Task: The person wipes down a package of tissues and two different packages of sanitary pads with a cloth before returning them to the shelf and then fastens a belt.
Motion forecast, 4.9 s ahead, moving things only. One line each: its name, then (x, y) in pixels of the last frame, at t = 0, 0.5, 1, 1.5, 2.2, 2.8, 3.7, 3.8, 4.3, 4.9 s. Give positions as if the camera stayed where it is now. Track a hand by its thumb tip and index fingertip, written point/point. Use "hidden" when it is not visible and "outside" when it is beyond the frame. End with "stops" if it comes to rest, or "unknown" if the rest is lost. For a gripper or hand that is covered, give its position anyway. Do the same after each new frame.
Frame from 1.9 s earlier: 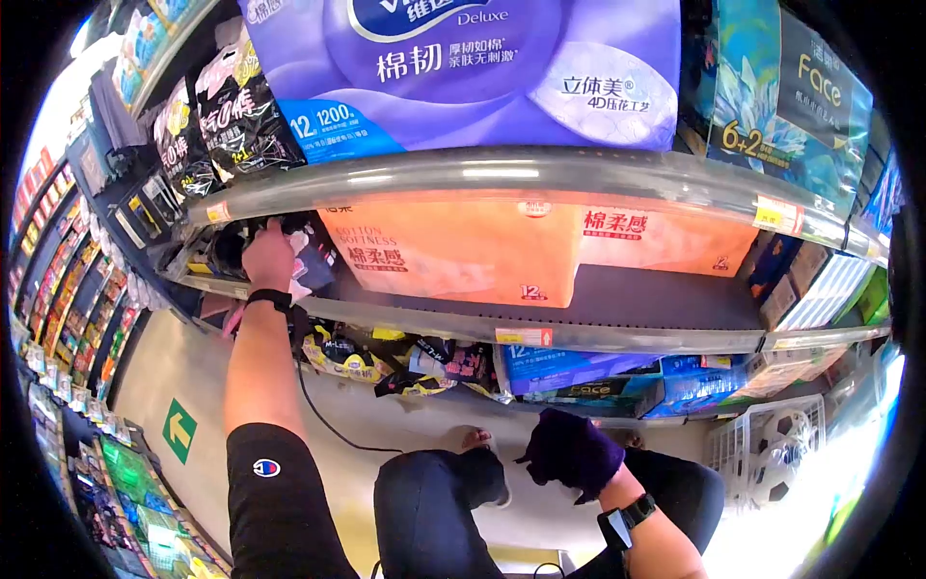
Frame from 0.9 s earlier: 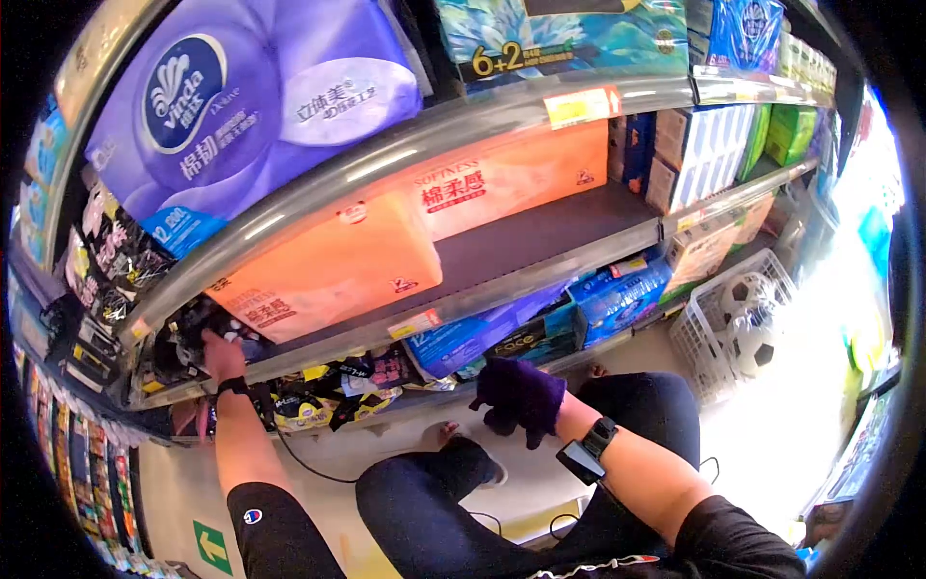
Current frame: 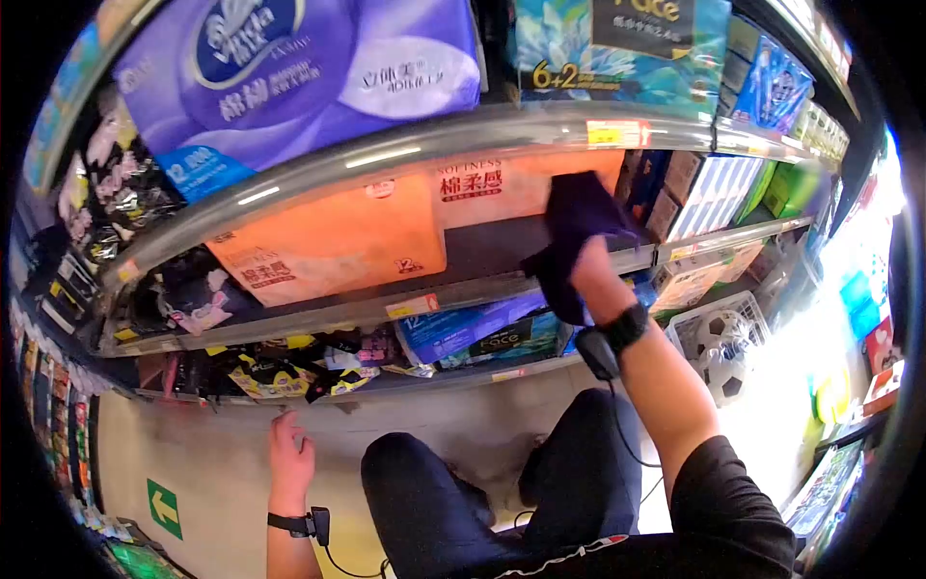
dark purple cloth: (576, 232) (538, 226) (546, 234) stops
left hand: (304, 435)/(296, 408) (398, 434)/(398, 435) (228, 555)/(429, 575) outside/(473, 379) (503, 367)/(537, 325) (536, 309)/(535, 233) (40, 172)/(258, 261) outside/(576, 93) (768, 430)/(621, 321) (544, 264)/(525, 276)
right hand: (546, 212)/(557, 194) (574, 275)/(552, 266) unknown

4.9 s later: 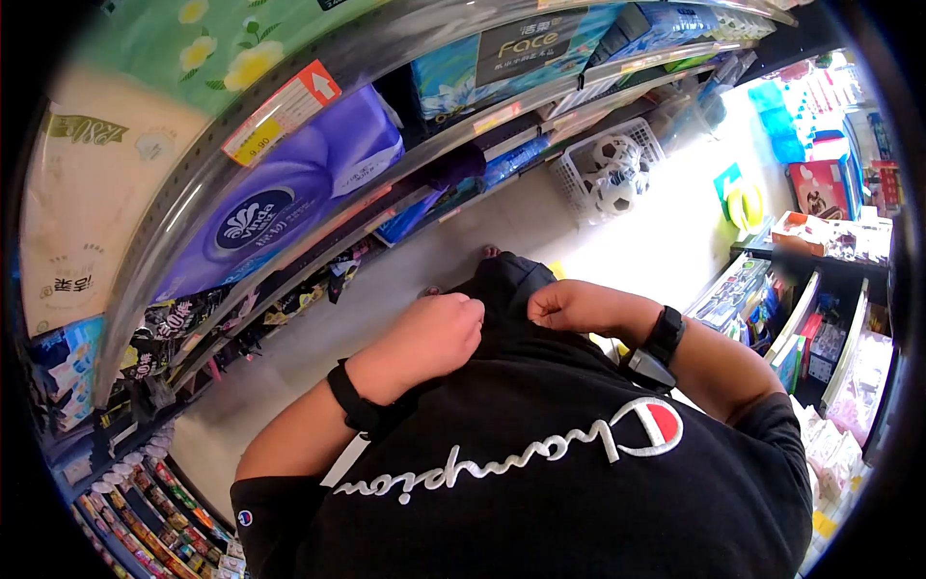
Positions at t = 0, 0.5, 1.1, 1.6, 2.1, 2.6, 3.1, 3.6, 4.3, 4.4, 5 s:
left hand: (476, 322)/(473, 318) (475, 309)/(473, 305) (474, 328)/(468, 322) (492, 306)/(484, 305) (490, 313)/(480, 305) (479, 330)/(469, 324) (472, 327)/(463, 316) (480, 320)/(468, 314) (457, 307)/(450, 309) (466, 308)/(463, 304) (469, 315)/(470, 312)
right hand: (537, 325)/(541, 326) (520, 312)/(523, 316) (521, 305)/(522, 310) (537, 293)/(546, 291) (505, 319)/(504, 307) (487, 314)/(491, 302) (530, 313)/(523, 302) (530, 300)/(531, 298) (512, 305)/(505, 289) (514, 310)/(504, 295) (525, 296)/(524, 298)

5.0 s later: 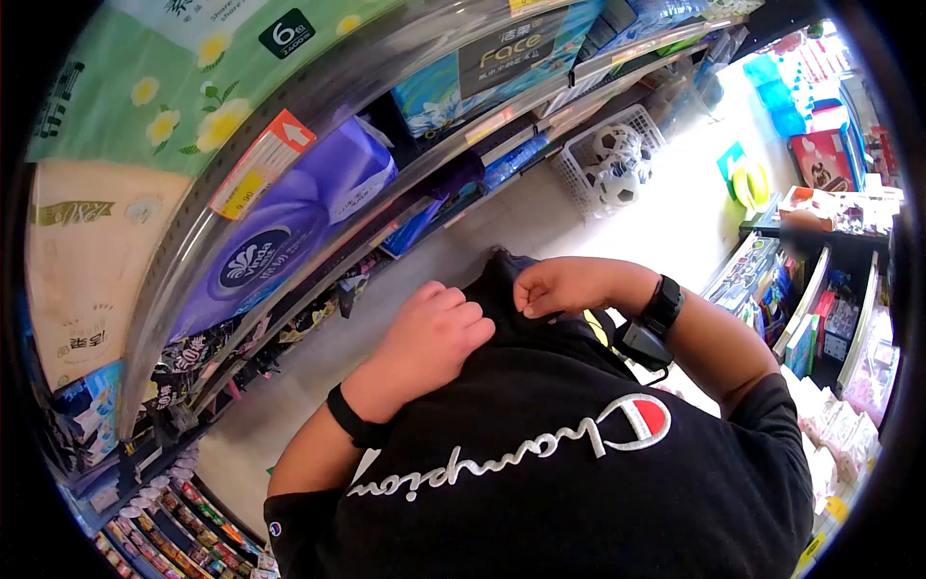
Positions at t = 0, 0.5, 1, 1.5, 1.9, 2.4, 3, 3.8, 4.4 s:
left hand: (472, 335)/(473, 332) (457, 316)/(447, 313) (483, 320)/(483, 312) (446, 306)/(436, 304) (486, 313)/(489, 300) (481, 321)/(474, 312) (473, 301)/(455, 296) (478, 325)/(471, 311) (499, 318)/(497, 307)
right hand: (528, 311)/(528, 312) (510, 305)/(509, 307) (525, 302)/(521, 306) (523, 291)/(519, 294) (523, 297)/(523, 296) (519, 300)/(522, 304) (511, 307)/(493, 296) (530, 296)/(522, 284) (581, 311)/(569, 301)

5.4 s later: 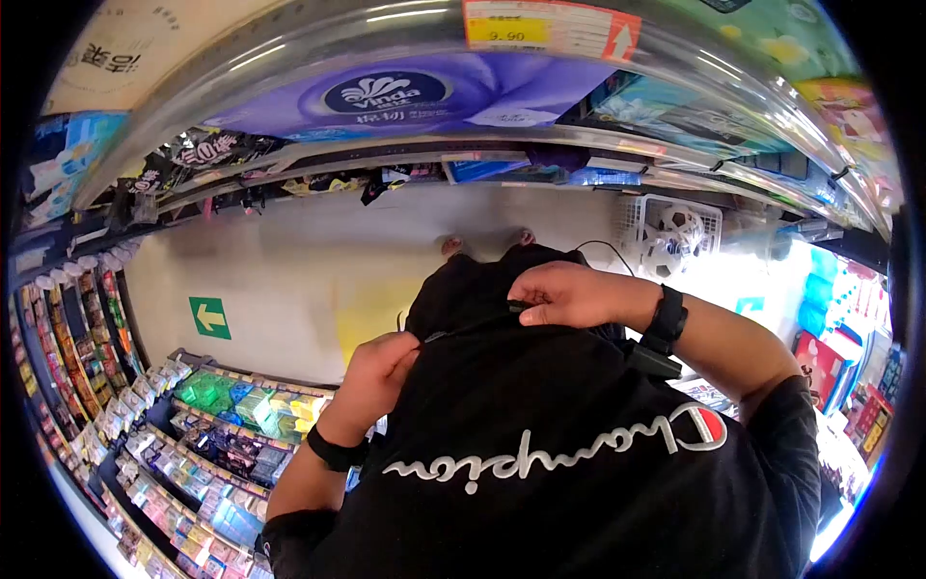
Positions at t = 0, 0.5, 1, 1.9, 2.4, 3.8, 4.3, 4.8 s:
left hand: (420, 350)/(417, 346) (436, 354)/(426, 352) (406, 366)/(398, 359) (375, 356)/(372, 350) (387, 354)/(382, 346) (386, 374)/(388, 359) (355, 393)/(350, 389) (378, 323)/(379, 323)
right hand: (521, 319)/(521, 302) (551, 347)/(545, 320) (570, 348)/(571, 343) (570, 314)/(564, 303) (562, 301)/(553, 281) (519, 346)/(516, 338) (478, 317)/(486, 320) (581, 374)/(574, 366)

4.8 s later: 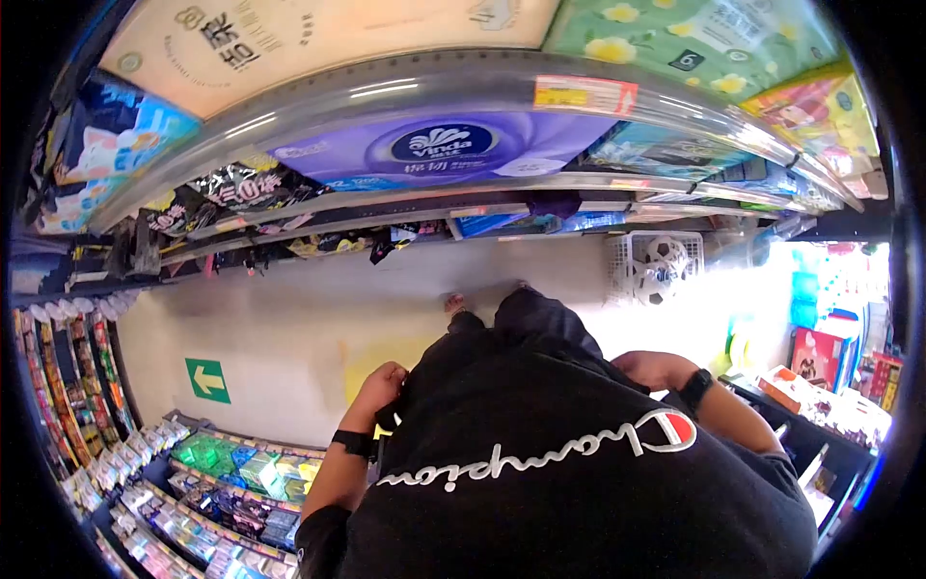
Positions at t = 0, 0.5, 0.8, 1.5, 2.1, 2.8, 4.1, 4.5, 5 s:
left hand: (406, 367)/(406, 368) (412, 410)/(425, 400) (403, 411)/(419, 404) (407, 409)/(409, 405) (401, 406)/(401, 403) (402, 403)/(409, 398) (427, 386)/(435, 381) (428, 374)/(431, 382) (445, 313)/(435, 315)
right hand: (608, 383)/(599, 380) (605, 379)/(602, 367) (612, 408)/(601, 378) (597, 382)/(594, 381) (569, 361)/(568, 342) (564, 335)/(567, 321) (593, 378)/(584, 346) (592, 344)/(593, 346) (552, 253)/(553, 241)

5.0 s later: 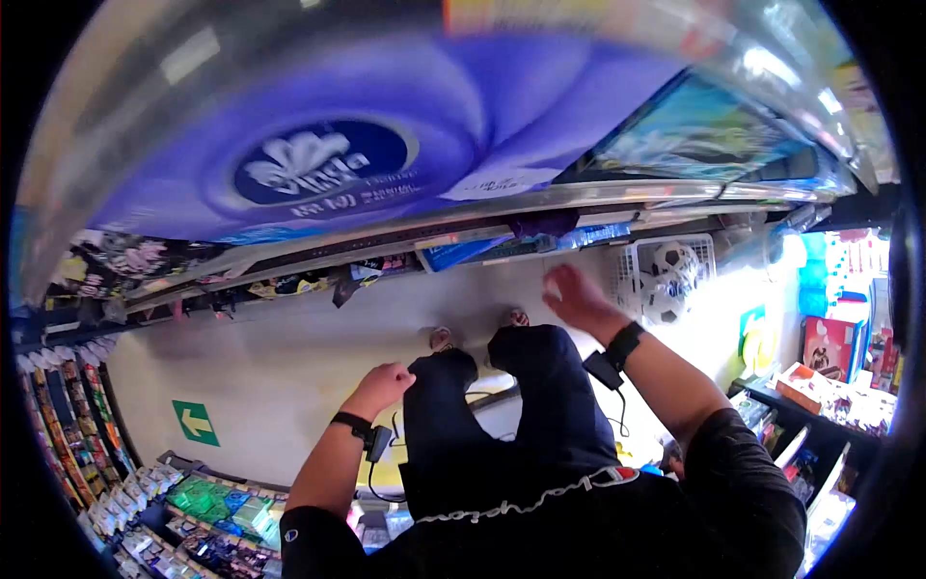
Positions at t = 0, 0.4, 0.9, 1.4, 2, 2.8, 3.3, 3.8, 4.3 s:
dark purple cloth: (544, 224) (516, 190) (562, 245) (488, 333) (507, 312) (509, 287) (520, 270) (484, 322) (487, 311)
left hand: (416, 372)/(406, 374) (429, 328)/(423, 325) (426, 332)/(421, 330) (487, 340)/(478, 316) (503, 345)/(503, 326) (437, 450)/(446, 444) (419, 542)/(429, 535) outside (302, 508)/(297, 511)
right hand: (547, 290)/(547, 274) (513, 200)/(517, 175) (609, 234)/(596, 225) (525, 298)/(491, 293) (501, 291)/(480, 296) (518, 308)/(509, 278) (511, 235)/(512, 254) (474, 282)/(477, 300) (509, 311)/(494, 303)

